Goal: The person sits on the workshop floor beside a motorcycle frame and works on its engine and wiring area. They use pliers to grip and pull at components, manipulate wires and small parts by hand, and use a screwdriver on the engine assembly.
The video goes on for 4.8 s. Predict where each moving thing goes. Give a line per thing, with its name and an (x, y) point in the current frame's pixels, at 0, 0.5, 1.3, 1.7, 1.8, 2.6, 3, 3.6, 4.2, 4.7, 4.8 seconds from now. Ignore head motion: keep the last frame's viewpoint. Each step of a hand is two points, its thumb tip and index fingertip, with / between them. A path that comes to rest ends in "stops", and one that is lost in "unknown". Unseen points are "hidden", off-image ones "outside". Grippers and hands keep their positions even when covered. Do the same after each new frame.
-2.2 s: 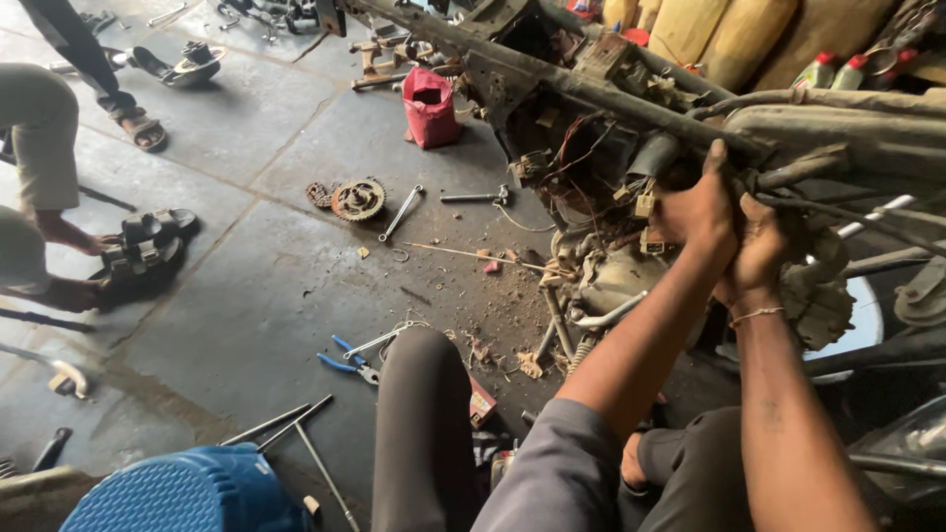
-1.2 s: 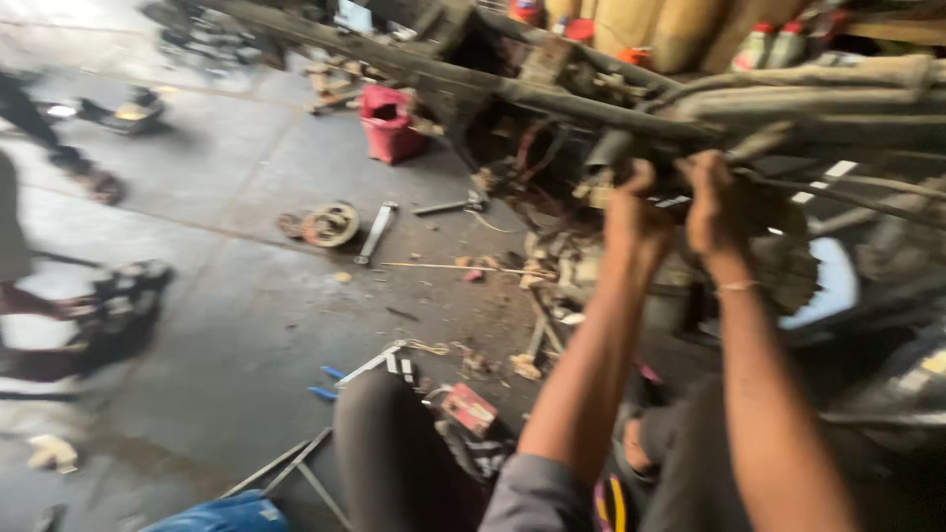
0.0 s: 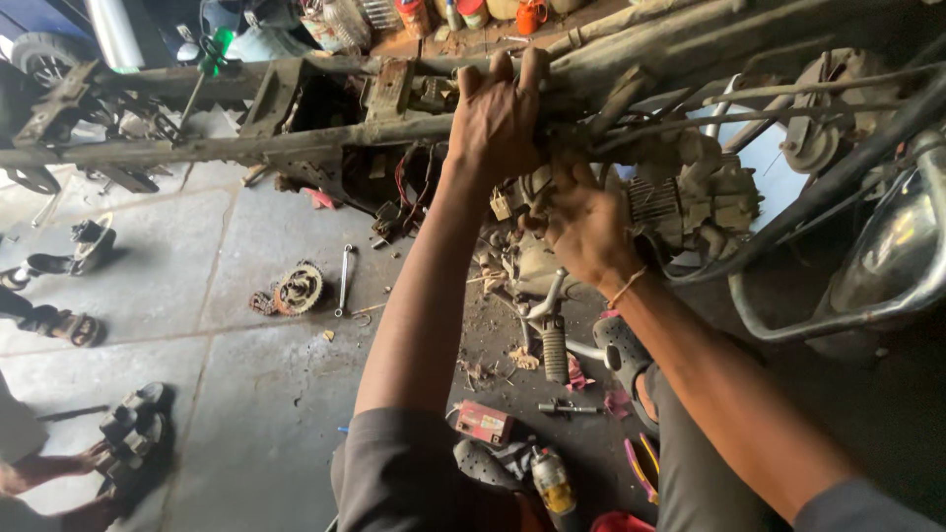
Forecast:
wiring harness with rubber boot and plastic connectors: (501, 192) (494, 194) (494, 194) (494, 194) (495, 194) hidden hidden hidden (465, 145) (464, 133) (463, 133)
left hand: (543, 142)/(530, 51) (529, 143)/(532, 55) (542, 145)/(542, 85) (532, 124)/(545, 95) (529, 123)/(545, 95) (519, 142)/(523, 89) (477, 177)/(463, 147) (446, 156)/(443, 137) (445, 160)/(442, 142) (450, 151)/(445, 125) (446, 150)/(443, 124)
right hand: (559, 198)/(552, 157) (534, 209)/(539, 166) (557, 191)/(548, 153) (537, 207)/(534, 157) (540, 206)/(536, 159) (602, 180)/(611, 156) (539, 192)/(547, 147) (537, 154)/(544, 155) (566, 150)/(571, 129) (544, 157)/(557, 120) (538, 151)/(545, 123)

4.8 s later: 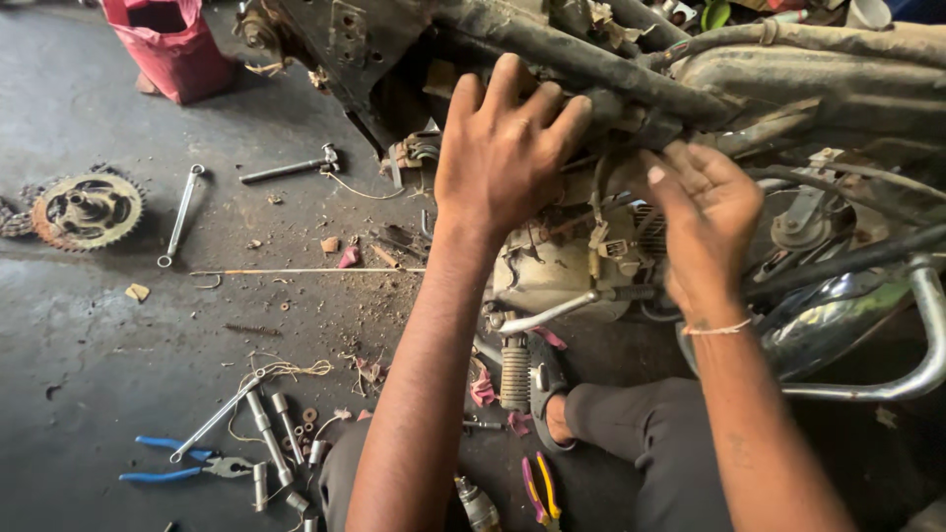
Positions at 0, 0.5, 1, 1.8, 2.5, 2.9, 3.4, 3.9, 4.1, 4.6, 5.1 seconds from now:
wiring harness with rubber boot and plastic connectors: (600, 115) (611, 118) (623, 131) (639, 148) (649, 131) (567, 146) (616, 164) (641, 175) (641, 178) (631, 171) (617, 157)
sleeved engine cable with connector: (600, 222) (600, 222) (600, 222) (600, 222) (600, 222) (600, 222) (615, 243) (631, 265) (651, 257) (628, 233) (607, 211)
left hand: (554, 127)/(576, 90) (572, 155)/(592, 98) (631, 145)/(625, 125) (641, 174)/(651, 136) (634, 145)/(641, 120) (547, 229)/(575, 210) (547, 278)/(586, 257) (595, 316)/(663, 310) (569, 295)/(627, 281) (592, 260)/(587, 214) (632, 193)/(598, 140)
right hand: (655, 173)/(673, 142) (644, 153)/(665, 154) (658, 175)/(658, 154) (648, 187)/(641, 181) (647, 209)/(652, 186) (681, 203)/(685, 197) (647, 193)/(624, 182) (683, 189)/(627, 174) (700, 180)/(620, 192) (646, 206)/(607, 218) (587, 210)/(561, 216)

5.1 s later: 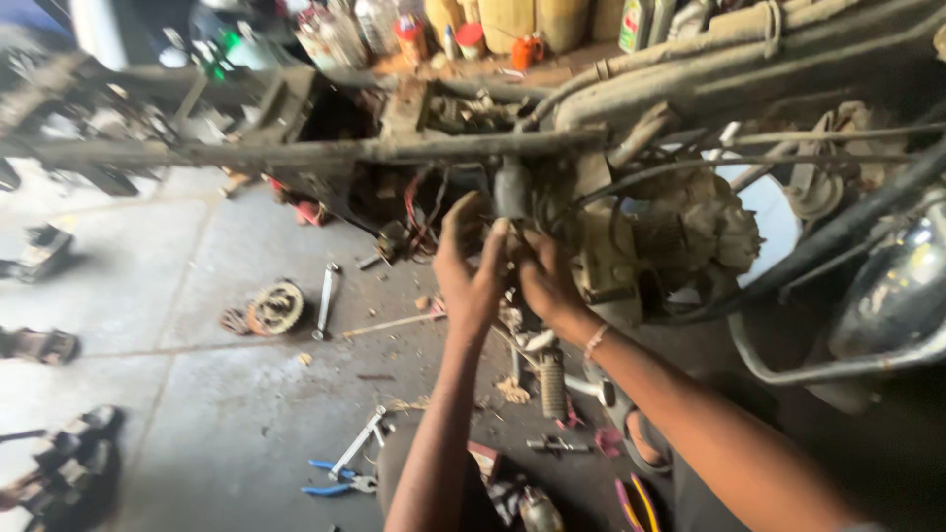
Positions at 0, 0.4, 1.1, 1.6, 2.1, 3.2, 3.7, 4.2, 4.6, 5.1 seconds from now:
wiring harness with rubber boot and plastic connectors: (511, 199) (500, 186) (508, 206) (495, 204) (498, 198) (489, 209) (487, 216) (493, 206) (490, 208) (482, 202)
sleeved engine cable with connector: (551, 234) (542, 223) hidden hidden hidden (547, 251) (572, 242) (517, 268) (532, 259) (535, 243)
left hand: (507, 225)/(479, 196) (514, 193)/(490, 164) (436, 211)/(400, 184) (411, 234)/(399, 208) (519, 285)/(511, 257) (447, 257)/(462, 277) (448, 259)/(460, 277) (480, 264)/(479, 275) (493, 260)/(487, 263) (466, 235)/(454, 231)
right hand: (512, 241)/(501, 249) (504, 279)/(508, 277) (544, 229)/(540, 217) (531, 220)/(537, 185) (617, 176)/(532, 161) (550, 265)/(570, 246) (568, 297)/(574, 233) (500, 328)/(505, 258) (503, 311)/(494, 252) (582, 218)/(573, 179)

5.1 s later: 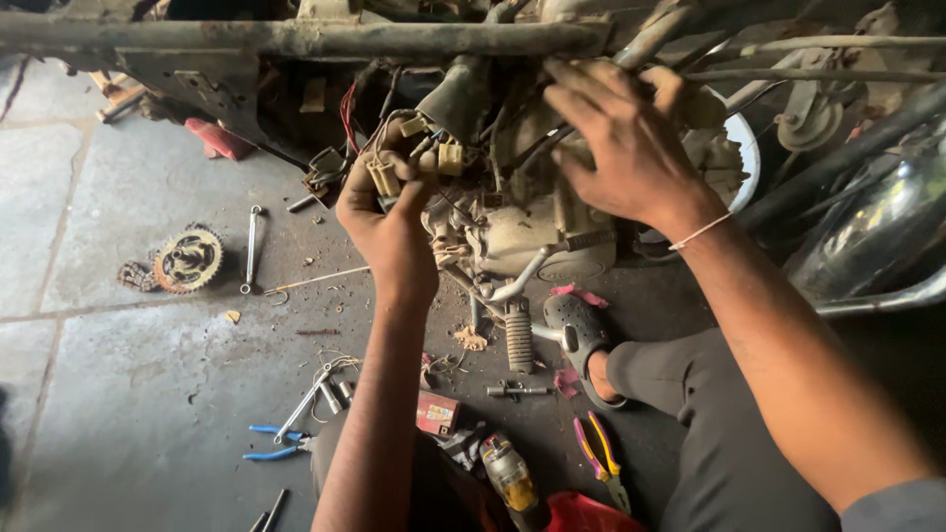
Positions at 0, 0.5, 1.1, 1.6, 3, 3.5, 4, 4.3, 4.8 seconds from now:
dark grey cloth rag: (460, 446) (460, 446) (460, 446) (460, 446) (460, 446) (460, 446) (466, 459) (444, 451) (403, 384)
small red cardboard box: (435, 414) (435, 414) (435, 414) (435, 414) (435, 414) (435, 414) (435, 414) (435, 414) (415, 428)
left hand: (423, 166)/(407, 161) (413, 163)/(398, 150) (429, 192)/(413, 147) (363, 157)/(373, 114) (405, 189)/(400, 201) unknown
right hand: (563, 146)/(555, 95) (566, 143)/(558, 112) (591, 111)/(580, 88) (676, 96)/(673, 87) (644, 222)/(643, 211) (523, 356)/(521, 336) (467, 477)/(458, 467) (457, 481)/(445, 462) (384, 398)/(380, 401)

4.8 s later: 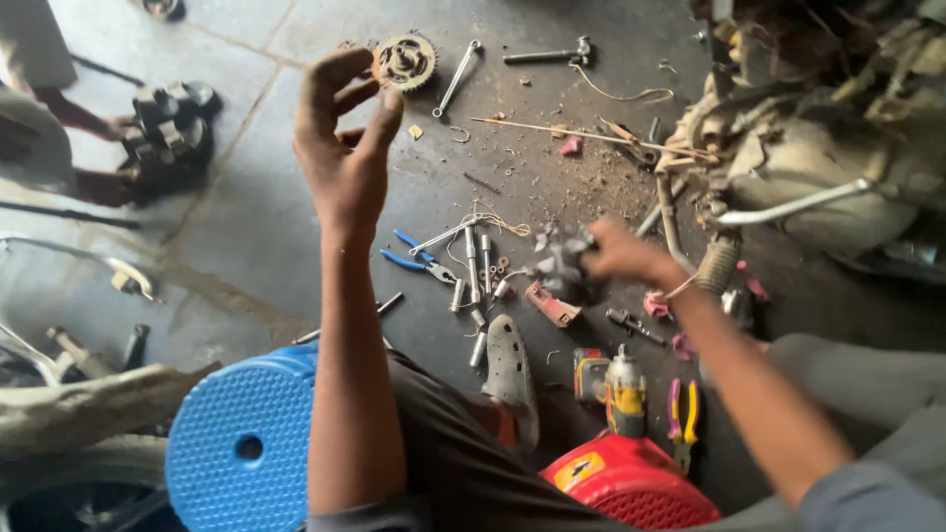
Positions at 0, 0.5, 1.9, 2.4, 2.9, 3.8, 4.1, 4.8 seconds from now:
dark grey cloth rag: (563, 262) (691, 250) (833, 294) hidden hidden (720, 447) (572, 473) (545, 449)
left hand: (396, 98)/(364, 60) (479, 133)/(456, 84) (901, 375)/(890, 315) unknown
right hand: (578, 256)/(566, 258) (700, 207)/(700, 205) outside (749, 393)/(765, 369) (722, 397)/(725, 384) (716, 430)/(704, 434) (563, 446)/(562, 440) (560, 413)/(546, 408)

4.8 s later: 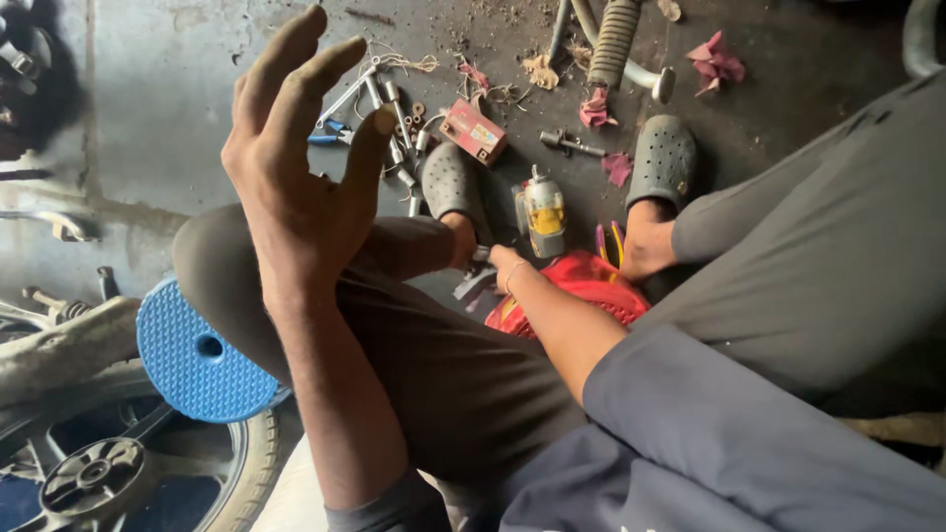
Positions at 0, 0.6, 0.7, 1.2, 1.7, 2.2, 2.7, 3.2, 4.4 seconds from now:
dark grey cloth rag: (476, 284) (479, 256) (469, 230) (449, 199) (446, 200) (513, 284) (590, 68) (472, 67) hidden
left hand: (381, 109)/(353, 50) (385, 102)/(351, 35) (378, 100)/(340, 28) (371, 104)/(337, 21) (366, 103)/(325, 18) (409, 101)/(384, 17) (601, 168)/outside outside unknown
right hand: (481, 248)/(471, 247) (476, 230)/(482, 220) (461, 203)/(471, 189) (446, 241)/(431, 241) (442, 217)/(436, 215) (478, 278)/(481, 260) (669, 14)/(590, 42) (569, 159)/(568, 91) (661, 8)/outside

